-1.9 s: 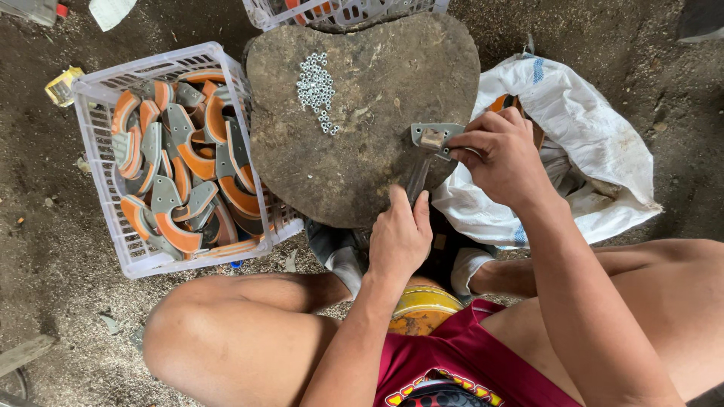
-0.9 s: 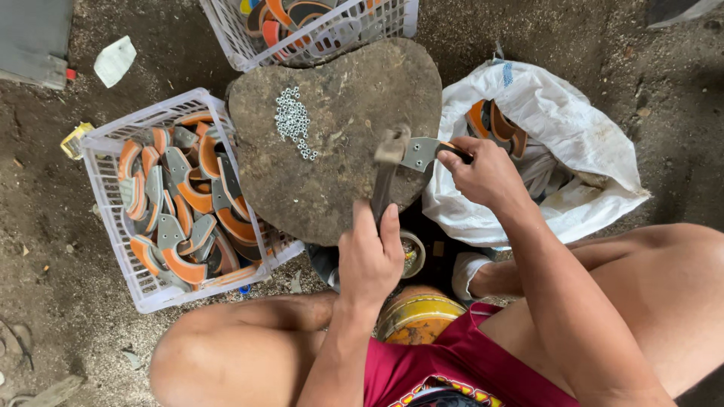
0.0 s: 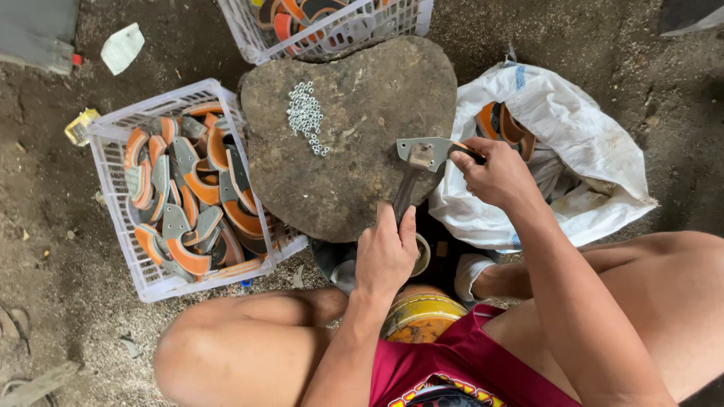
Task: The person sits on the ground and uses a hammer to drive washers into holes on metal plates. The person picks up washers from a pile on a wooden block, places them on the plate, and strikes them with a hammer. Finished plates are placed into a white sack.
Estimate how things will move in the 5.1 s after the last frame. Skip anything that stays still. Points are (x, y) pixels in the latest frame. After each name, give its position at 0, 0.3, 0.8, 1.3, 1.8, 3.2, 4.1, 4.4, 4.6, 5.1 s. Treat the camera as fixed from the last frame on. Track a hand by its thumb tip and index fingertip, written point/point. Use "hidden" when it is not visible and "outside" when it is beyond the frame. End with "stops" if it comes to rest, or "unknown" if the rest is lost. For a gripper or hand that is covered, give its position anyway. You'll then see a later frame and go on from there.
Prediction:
hammer: (411, 179) (412, 184) (413, 185) (413, 186) (412, 185) (412, 187) (393, 168) (385, 163) (388, 168) (390, 172)
gray metal plate with black and orange curved grip: (437, 151) (420, 149) (366, 149) (366, 149) (415, 164) (430, 149) (431, 154) stops
left hand: (412, 211)/(397, 218) (413, 211)/(395, 218) (414, 213)/(396, 224) (411, 213)/(396, 224) (412, 215)/(394, 221) (411, 213)/(393, 217) (401, 194)/(386, 195) (394, 219)/(380, 210) (396, 196)/(382, 196) (397, 198)/(384, 201)
right hand: (452, 156)/(459, 153) (448, 141)/(456, 133) (329, 101)/(314, 105) (357, 109)/(354, 115) (406, 144)/(399, 137) (429, 131)/(426, 115) (442, 158)/(451, 160) stops

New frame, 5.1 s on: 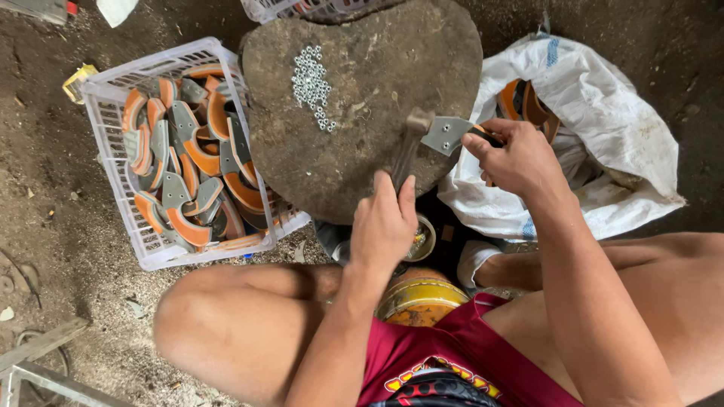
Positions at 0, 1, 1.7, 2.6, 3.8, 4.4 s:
hammer: (407, 150) (401, 173) (396, 175) (397, 178) (405, 167) (404, 166)
gray metal plate with orange curved grip: hidden hidden hidden hidden (441, 141) (423, 152)
left hand: (413, 179)/(397, 181) (398, 200)/(382, 208) (395, 199)/(380, 211) (397, 204)/(381, 214) (406, 198)/(388, 203) (402, 199)/(386, 206)
right hand: (463, 137)/(472, 138) (534, 50)/(521, 47) (509, 121)/(505, 133) (503, 125)/(513, 125) (467, 135)/(475, 129) (323, 83)/(322, 69)

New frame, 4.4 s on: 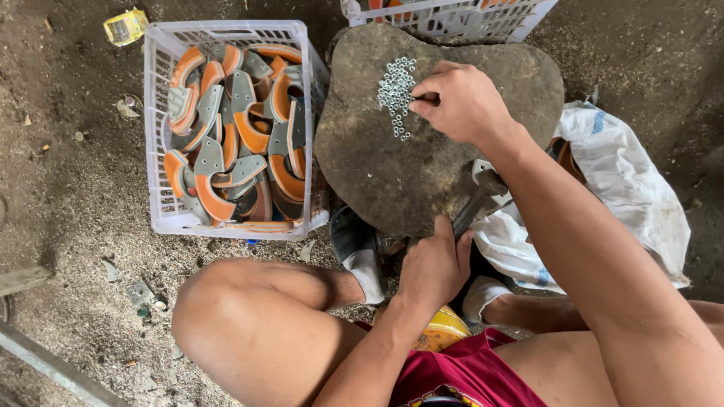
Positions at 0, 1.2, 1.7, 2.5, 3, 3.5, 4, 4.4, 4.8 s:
hammer: (475, 203) (476, 204) (476, 203) (511, 181) (521, 203) (472, 191) (475, 201) (474, 200) (470, 199)
gray metal plate with orange curved grip: (499, 194) (508, 189) (511, 186) (512, 182) (528, 185) (504, 185) stops
left hand: (469, 234)/(446, 237) (472, 234)/(449, 235) (475, 232)/(451, 233) (499, 244)/(478, 227) (509, 260)/(496, 252) (473, 221)/(451, 221) (470, 229)/(446, 229) (468, 229)/(444, 233) (463, 229)/(441, 232)
right hand: (415, 108)/(418, 95) (514, 189)/(516, 177) (530, 194)/(527, 200) (528, 192)/(532, 189) (531, 194)/(532, 190) (532, 193)/(536, 187) (508, 123)/(506, 113) (412, 86)/(414, 80) (457, 82)/(457, 77)

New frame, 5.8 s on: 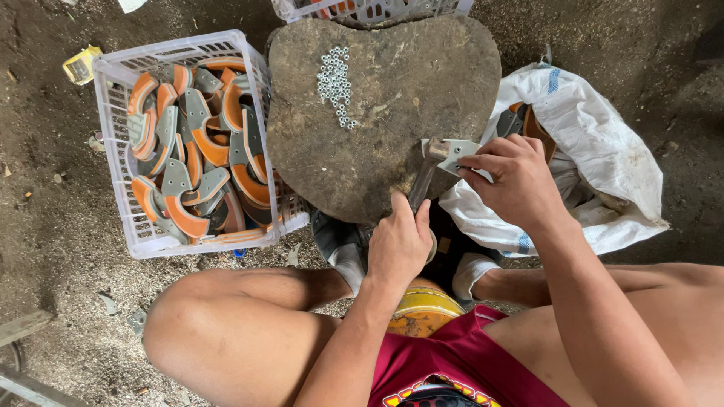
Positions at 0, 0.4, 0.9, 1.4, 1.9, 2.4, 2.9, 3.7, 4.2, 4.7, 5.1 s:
hammer: (425, 174) (425, 175) (422, 173) (461, 205) (458, 203) (447, 192) (437, 188) stops
gray metal plate with orange curved grip: (462, 154) (461, 154) (458, 155) (447, 153) (448, 154) (451, 151) (457, 151) (433, 148) (465, 167) (468, 171) (456, 152)
left hand: (427, 204)/(398, 197) (427, 203)/(399, 196) (427, 202)/(403, 200) (455, 229)/(434, 223) (448, 234)/(433, 226) (442, 221)/(422, 216) (434, 217)/(413, 221) (432, 217)/(415, 224) (430, 222)/(412, 227) (430, 219)/(410, 223) (431, 217)/(411, 219)
right hand: (464, 178)/(461, 165) (467, 173)/(465, 158) (478, 158)/(476, 166) (481, 165)/(476, 158) (478, 163)/(476, 165) (478, 159)/(477, 159) (478, 149)/(485, 143) (349, 87)/(350, 82) (436, 149)/(425, 139) (436, 145)/(421, 137) (473, 151)/(483, 147)

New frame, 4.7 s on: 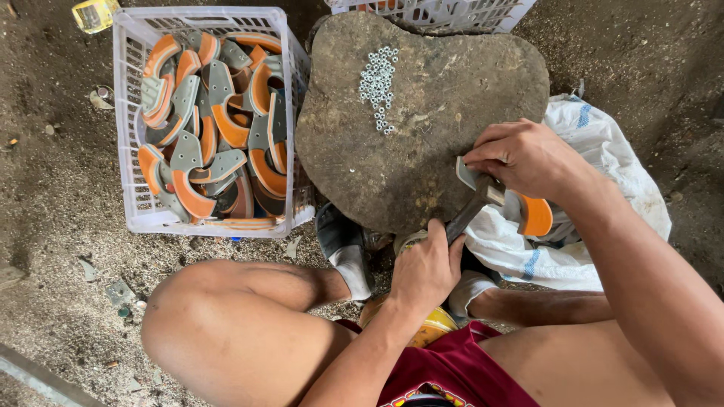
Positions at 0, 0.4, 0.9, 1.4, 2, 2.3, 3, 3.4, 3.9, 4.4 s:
hammer: (472, 209) (471, 207) (484, 205) (464, 184) (476, 197) (449, 179) (438, 198) (430, 199) stops
gray metal plate with orange curved grip: (508, 198) (494, 175) (501, 181) (491, 180) (498, 174) (491, 175) outside hidden hidden hidden
left hand: (461, 239)/(438, 240) (463, 238)/(440, 236) (476, 245)/(458, 237) (461, 227)/(439, 228) (476, 244)/(461, 237) (449, 210)/(427, 216) (438, 228)/(417, 233) stops
right hand: (480, 168)/(466, 156) (515, 179)/(522, 175) (517, 188)/(522, 175) (514, 185)/(520, 169) (515, 184)/(520, 169) (518, 185)/(524, 169) (674, 11)/(640, 13) (561, 151)/(555, 163) (533, 200)/(537, 193) (536, 193)/(513, 215)

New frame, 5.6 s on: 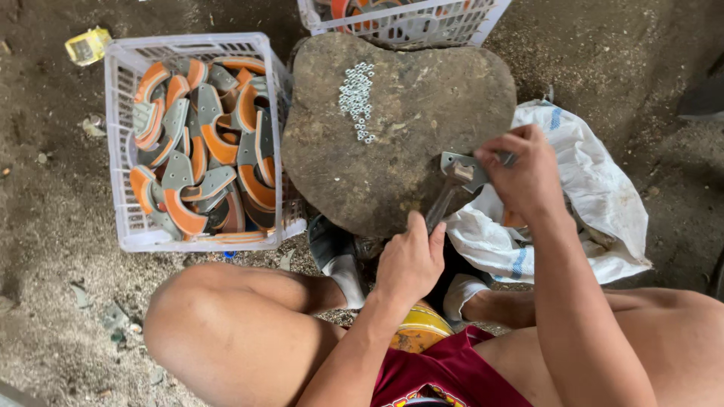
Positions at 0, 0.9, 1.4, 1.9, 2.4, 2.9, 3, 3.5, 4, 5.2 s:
hammer: (447, 196) (443, 200) (444, 197) (444, 195) (454, 193) (481, 194) (491, 195) (446, 189) (444, 198) (442, 197)
left hand: (442, 225)/(421, 228) (437, 229)/(417, 231) (440, 225)/(419, 227) (442, 225)/(420, 228) (454, 224)/(432, 229) (474, 222)/(454, 215) (482, 230)/(464, 220) (445, 216)/(423, 216) (441, 224)/(420, 230) (441, 223)/(417, 223)
right hand: (477, 153)/(482, 143) (435, 119)/(436, 113) (478, 178)/(477, 164) (479, 177)/(481, 156) (497, 182)/(500, 188) (504, 181)/(503, 190) (505, 181)/(503, 191) (504, 180)/(502, 188) (418, 133)/(414, 122) (477, 190)/(475, 176)

